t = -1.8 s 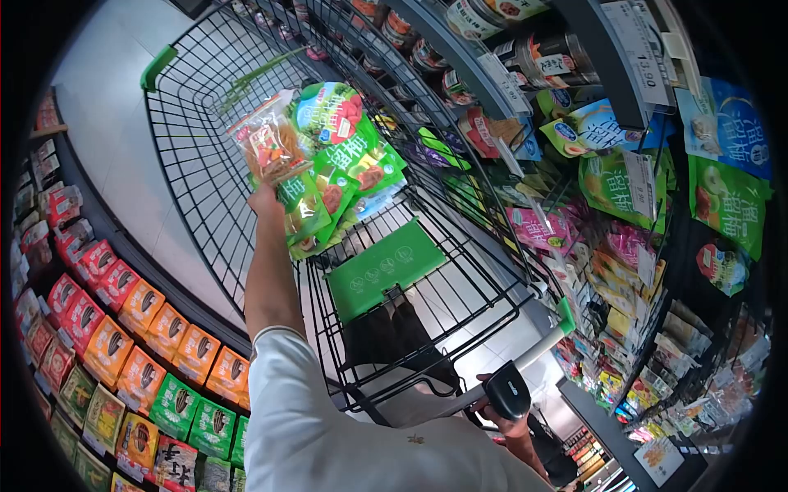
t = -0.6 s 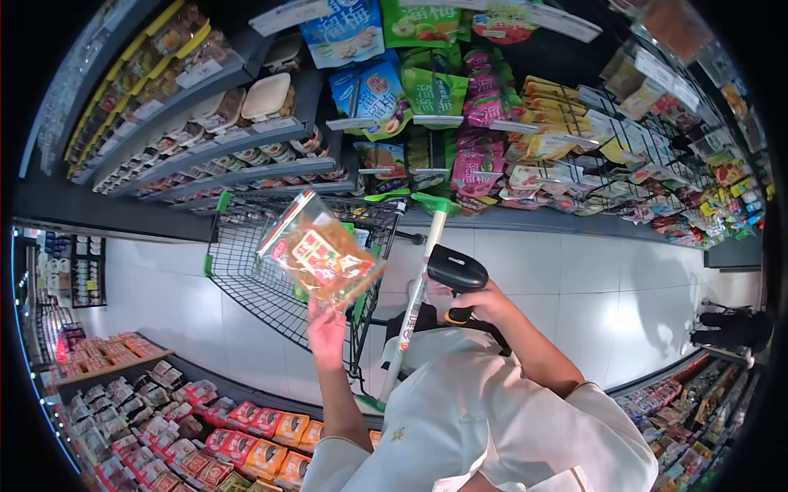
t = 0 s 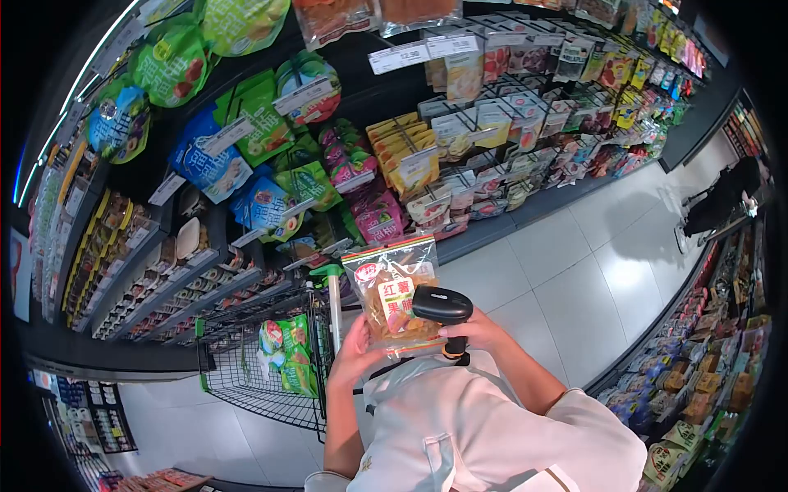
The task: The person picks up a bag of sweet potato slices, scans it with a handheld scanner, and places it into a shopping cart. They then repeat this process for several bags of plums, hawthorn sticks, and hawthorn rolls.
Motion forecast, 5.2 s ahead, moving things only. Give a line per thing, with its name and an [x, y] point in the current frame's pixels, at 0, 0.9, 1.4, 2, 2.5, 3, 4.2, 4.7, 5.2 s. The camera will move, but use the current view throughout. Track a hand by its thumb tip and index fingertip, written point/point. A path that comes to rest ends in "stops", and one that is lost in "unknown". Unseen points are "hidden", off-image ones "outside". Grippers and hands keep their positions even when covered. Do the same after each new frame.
clear bag of sweet potato slices: [396, 295] [414, 281] [442, 242] [428, 178] [412, 148] [410, 118] [389, 97] [388, 89] [385, 95]
black handheld barcode scanner: [441, 305] [521, 331] [513, 289] [478, 192] [462, 164] [457, 131] [441, 110] [456, 117] [436, 162]
left hand: [390, 348]/[379, 311] [436, 270]/[464, 255] [433, 238]/[454, 234] [411, 154]/[401, 153] [393, 100]/[370, 104] [389, 79]/[368, 72] [364, 67]/[365, 71] [360, 68]/[361, 72] [349, 180]/[351, 183]
right hand: [441, 336]/[429, 302] [520, 361]/[516, 350] [509, 320]/[505, 262] [468, 216]/[462, 194] [453, 186]/[448, 168] [451, 152]/[443, 122] [445, 127]/[432, 102] [458, 136]/[449, 124] [444, 179]/[429, 173]

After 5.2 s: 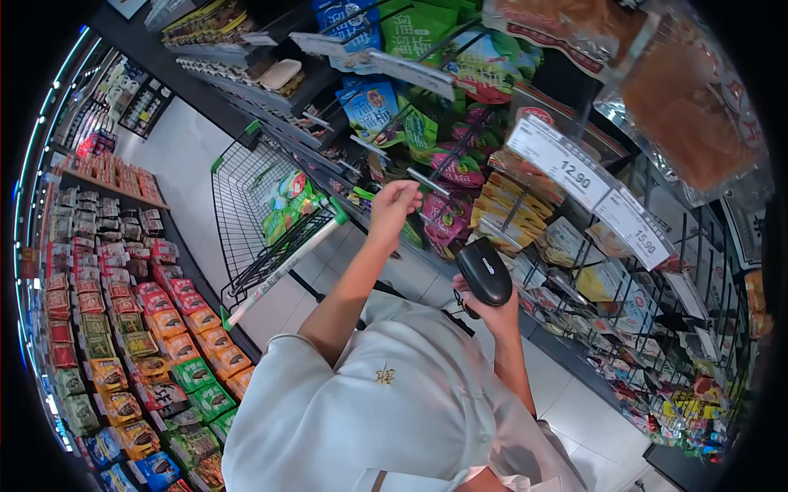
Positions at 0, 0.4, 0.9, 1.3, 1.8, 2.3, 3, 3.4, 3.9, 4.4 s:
round green and blue plum bag: [293, 187] [293, 187] [293, 187] [293, 187] [292, 182] [276, 185] [303, 241] [321, 258] [273, 252] [289, 253]
black handheld barcode scanner: [484, 272] [367, 246] [283, 250] [293, 255] [294, 256] [285, 240] [324, 286] [287, 317] [311, 335] [329, 336]
left hand: [414, 185]/[416, 186] [282, 184]/[287, 189] [268, 208]/[269, 207] [287, 196]/[289, 195] [292, 192]/[292, 190] [264, 191]/[265, 190] [279, 223]/[286, 215] [326, 229]/[335, 235] [299, 239]/[307, 252] [310, 239]/[320, 246]
right hand: [465, 294]/[467, 271] [354, 270]/[354, 257] [271, 267]/[277, 258] [279, 269]/[287, 257] [278, 266]/[288, 259] [268, 252]/[281, 241] [294, 300]/[323, 271] [276, 334]/[291, 296] [296, 360]/[304, 344] [311, 360]/[323, 339]

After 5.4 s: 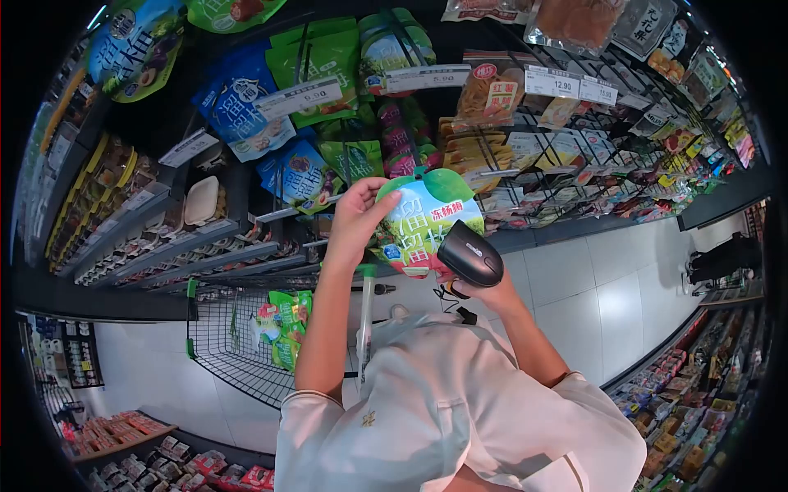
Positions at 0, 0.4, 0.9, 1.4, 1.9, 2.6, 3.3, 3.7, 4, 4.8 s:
round green and blue plum bag: [425, 223] [412, 180] [430, 130] [428, 124] [410, 92] [406, 78] stops
round green and blue plum bag: [267, 322] [267, 322] [267, 322] [267, 322] [267, 322] [267, 322] [267, 322] [258, 324] [253, 323] [264, 340]
black handheld barcode scanner: [469, 255] [448, 199] [461, 157] [465, 150] [458, 128] [414, 233] [324, 295] [327, 303] [321, 304] [297, 328]
left hand: [399, 197]/[394, 184] [398, 135]/[394, 127] [409, 92]/[408, 80] [408, 98]/[405, 73] [391, 76]/[385, 71] [345, 179]/[339, 181] [273, 348]/[276, 347] [266, 337]/[267, 339] [257, 335]/[259, 337] [238, 332]/[241, 325]
right hand: [452, 287]/[448, 251] [429, 231]/[432, 200] [445, 185]/[445, 158] [451, 180]/[448, 151] [449, 156]/[445, 127] [419, 261]/[401, 244] [328, 315]/[325, 308] [330, 325]/[330, 318] [324, 327]/[322, 317] [300, 357]/[290, 327]

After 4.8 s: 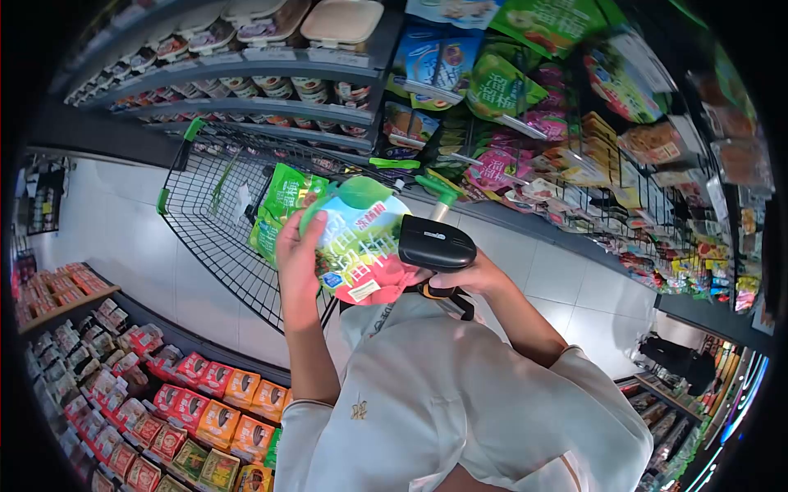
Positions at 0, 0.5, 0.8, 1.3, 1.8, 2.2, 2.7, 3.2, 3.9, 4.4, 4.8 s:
round green and blue plum bag: [361, 241] [497, 251] [476, 279] [498, 287] [575, 247] [604, 209] [614, 182] [631, 157] [639, 144] [633, 124] [630, 109]
black handheld barcode scanner: [436, 245] [536, 313] [540, 388] [560, 343] [594, 321] [624, 263] [636, 233] [655, 205] [659, 193] [661, 173] [646, 168]
left hand: [321, 215]/[322, 206] [488, 241]/[487, 236] [532, 262]/[547, 262] [559, 272]/[571, 273] [584, 230]/[580, 230] [634, 192]/[623, 183] [661, 164]/[657, 156] [670, 135]/[668, 125] [665, 120]/[672, 108] [646, 111]/[641, 87] [641, 98]/[635, 82]
right hand: [435, 287]/[414, 237] [523, 342]/[530, 306] [541, 402]/[540, 382] [555, 371]/[550, 355] [577, 348]/[589, 308] [601, 283]/[616, 244] [616, 252]/[628, 216] [637, 223]/[646, 193] [641, 208]/[651, 180] [645, 187]/[652, 162] [632, 180]/[637, 157]

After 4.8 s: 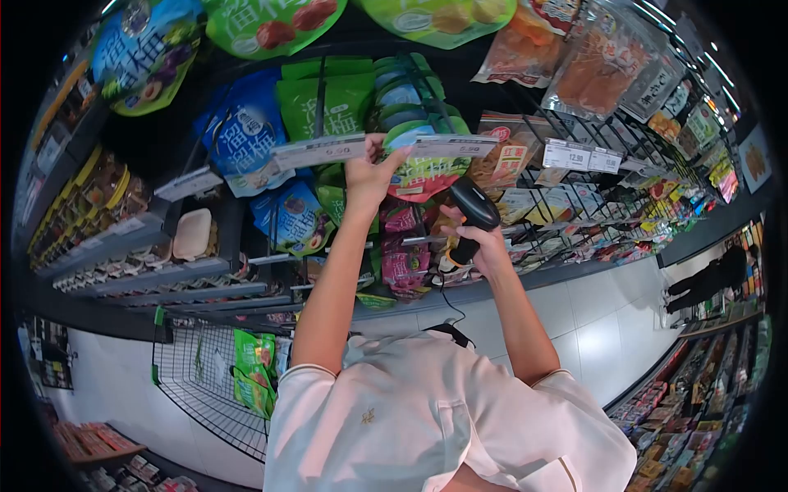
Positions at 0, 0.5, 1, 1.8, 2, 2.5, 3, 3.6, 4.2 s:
light green plum pouch: [252, 390] [252, 390] [252, 390] [252, 390] [247, 391] [246, 392] [233, 378] [301, 371] [478, 416]
black handheld barcode scanner: [474, 204] [432, 284] [339, 359] [296, 399] [294, 398] [295, 396] [302, 406] [437, 449] [511, 431]
left hand: [408, 150]/[396, 139] [358, 290]/[353, 297] [321, 395]/[320, 388] [263, 386]/[255, 398] [263, 383]/[250, 397] [250, 396]/[252, 400] [244, 422]/[236, 406] [332, 444]/[321, 423] [475, 478]/[476, 457]
right hand: [461, 231]/[459, 202] [425, 312]/[418, 292] [349, 383]/[336, 373] [297, 422]/[292, 407] [292, 420]/[292, 405] [293, 415]/[293, 400] [303, 434]/[297, 413] [438, 476]/[427, 460] [493, 452]/[497, 433]

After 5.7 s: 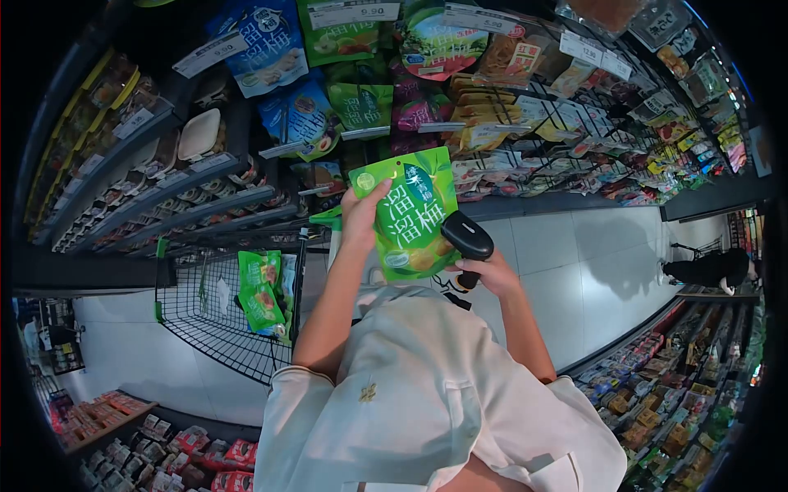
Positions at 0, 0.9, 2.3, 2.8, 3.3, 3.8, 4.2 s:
light green plum pouch: [406, 214] [372, 164] [356, 120] [366, 125] stops
green pouch with red plum picture: [261, 306] [261, 306] [261, 306] [261, 306] [256, 307] [255, 305] [227, 294]
black handheld barcode scanner: [467, 236] [418, 178] [417, 203] [379, 210] [295, 289] [299, 285] [295, 281]
left hand: [390, 183]/[385, 175] [363, 140]/[350, 137] [346, 105]/[338, 106] [297, 206]/[298, 210] [275, 317]/[279, 322] [269, 315]/[271, 316] [229, 312]/[227, 309]
right hand: [459, 264]/[454, 238] [412, 197]/[414, 190] [418, 221]/[417, 202] [389, 234]/[376, 228] [300, 312]/[296, 305] [302, 306]/[298, 292] [299, 307]/[291, 287]

